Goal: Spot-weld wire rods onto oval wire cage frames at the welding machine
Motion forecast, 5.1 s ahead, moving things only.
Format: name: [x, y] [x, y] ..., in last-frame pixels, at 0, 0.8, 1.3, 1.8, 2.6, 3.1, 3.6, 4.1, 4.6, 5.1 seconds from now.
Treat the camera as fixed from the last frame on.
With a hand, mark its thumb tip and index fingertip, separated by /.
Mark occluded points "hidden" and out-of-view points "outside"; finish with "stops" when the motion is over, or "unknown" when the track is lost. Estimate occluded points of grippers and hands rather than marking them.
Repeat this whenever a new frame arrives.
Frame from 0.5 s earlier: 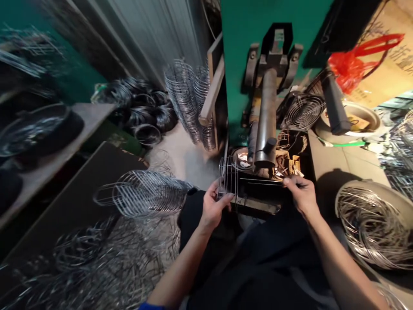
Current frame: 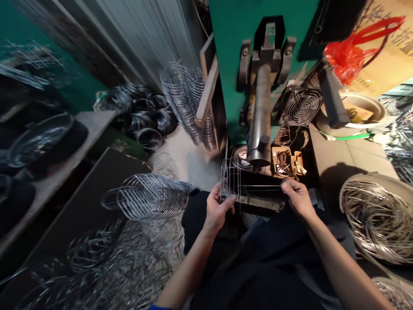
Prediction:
oval wire cage frame: [232, 183] [235, 183] [239, 178] [239, 174] [242, 173] [244, 175] [243, 173] [251, 175] [250, 180] [249, 176]
U-shaped wire rod: [261, 186] [263, 187] [265, 181] [266, 178] [268, 175] [271, 175] [269, 173] [286, 175] stops
left hand: [235, 196]/[226, 180] [240, 197]/[228, 180] [244, 191]/[232, 175] [245, 187]/[232, 171] [248, 184]/[236, 168] [250, 183]/[239, 167] [249, 182]/[238, 167] [251, 186]/[242, 173] stops
right hand: [280, 184]/[287, 195] [283, 183]/[296, 194] [283, 177]/[295, 187] [284, 173]/[296, 182] [288, 170]/[302, 180] [290, 170]/[302, 179] [291, 169]/[303, 179] [325, 176]/[325, 177] [343, 205]/[344, 204] outside/[409, 206]

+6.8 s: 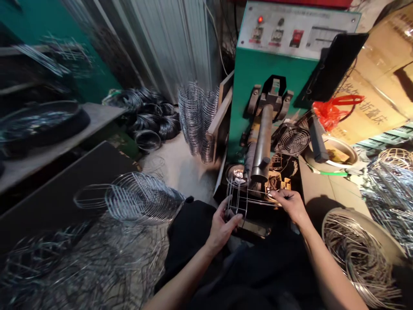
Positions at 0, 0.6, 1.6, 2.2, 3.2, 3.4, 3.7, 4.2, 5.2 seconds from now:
oval wire cage frame: [238, 198] [239, 197] [220, 244] [231, 206] [237, 203] [238, 201] [239, 200] [240, 196] [240, 192]
U-shaped wire rod: [262, 202] [261, 201] [249, 252] [257, 210] [261, 205] [261, 204] [263, 202] [263, 201] [260, 199]
left hand: [241, 214]/[230, 195] [242, 212]/[233, 194] [217, 271]/[217, 241] [229, 218]/[223, 200] [237, 213]/[228, 196] [238, 212]/[229, 195] [240, 210]/[232, 194] [240, 207]/[233, 193] [240, 203]/[233, 190]

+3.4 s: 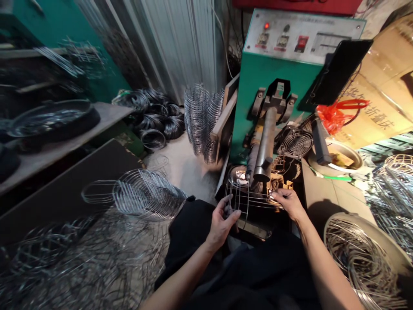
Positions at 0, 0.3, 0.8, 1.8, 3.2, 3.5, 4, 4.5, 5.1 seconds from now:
oval wire cage frame: [239, 201] [241, 199] [242, 196] [242, 192] [241, 201] [247, 278] [242, 276] [245, 273] [250, 274]
U-shaped wire rod: [263, 204] [264, 203] [264, 201] [262, 199] [265, 212] hidden hidden hidden hidden
left hand: [239, 211]/[231, 195] [241, 209]/[234, 194] [242, 206]/[235, 193] [242, 202]/[236, 189] [242, 209]/[235, 196] [225, 259]/[225, 250] [237, 214]/[242, 208] [238, 198]/[241, 198] [237, 193]/[240, 197]
right hand: [271, 194]/[285, 201] [273, 191]/[285, 200] [274, 190]/[287, 199] [271, 193]/[279, 203] [285, 206]/[291, 196] [277, 225]/[274, 225] [266, 227]/[263, 213] [265, 206]/[261, 201] [267, 200]/[261, 197]

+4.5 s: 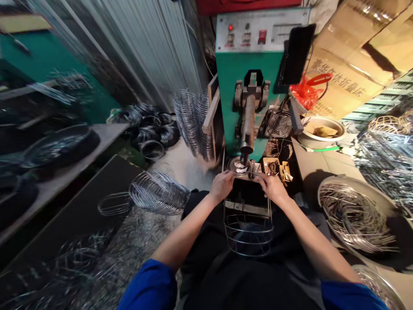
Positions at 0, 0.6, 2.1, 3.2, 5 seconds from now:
oval wire cage frame: [249, 232] [252, 229] [253, 228] [251, 238] [228, 188]
left hand: [234, 176]/[237, 177] [232, 172]/[236, 175] [233, 170]/[235, 174] [231, 184]/[232, 182] [235, 204]/[222, 197]
right hand: [258, 178]/[254, 176] [257, 172]/[253, 172] [256, 170]/[253, 172] [268, 185]/[267, 189] unknown

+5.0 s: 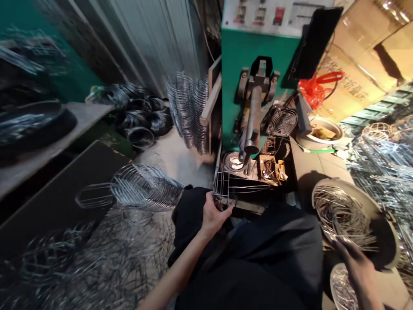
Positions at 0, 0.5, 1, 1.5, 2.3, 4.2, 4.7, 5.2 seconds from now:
oval wire cage frame: [225, 188] [226, 186] [224, 178] [218, 170] [220, 166] [227, 201] [230, 208] [220, 193]
short bent wire piece: hidden [250, 179] [245, 170] [242, 167] [246, 165] hidden hidden hidden
left hand: [232, 206]/[219, 198] [233, 205]/[220, 197] [228, 194]/[215, 188] [226, 188]/[213, 184] [226, 182]/[212, 171] [233, 220]/[220, 202] [237, 229]/[222, 206] [226, 211]/[211, 196]

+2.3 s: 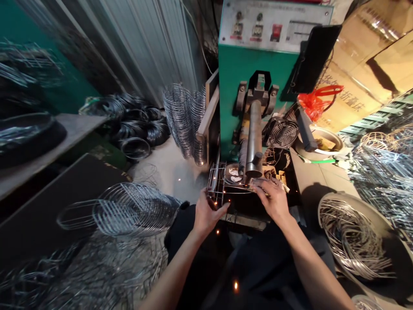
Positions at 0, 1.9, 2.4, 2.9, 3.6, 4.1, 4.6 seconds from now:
oval wire cage frame: [219, 185] [227, 227] [231, 237] [220, 218] [223, 205] [221, 198] [219, 194]
short bent wire piece: hidden hidden hidden [331, 250] [249, 196] [247, 190] [246, 187]
left hand: [226, 204]/[211, 191] [235, 252]/[219, 227] [241, 266]/[223, 234] [227, 242]/[210, 221] [231, 229]/[215, 212] [229, 220]/[214, 206] [227, 215]/[212, 201]

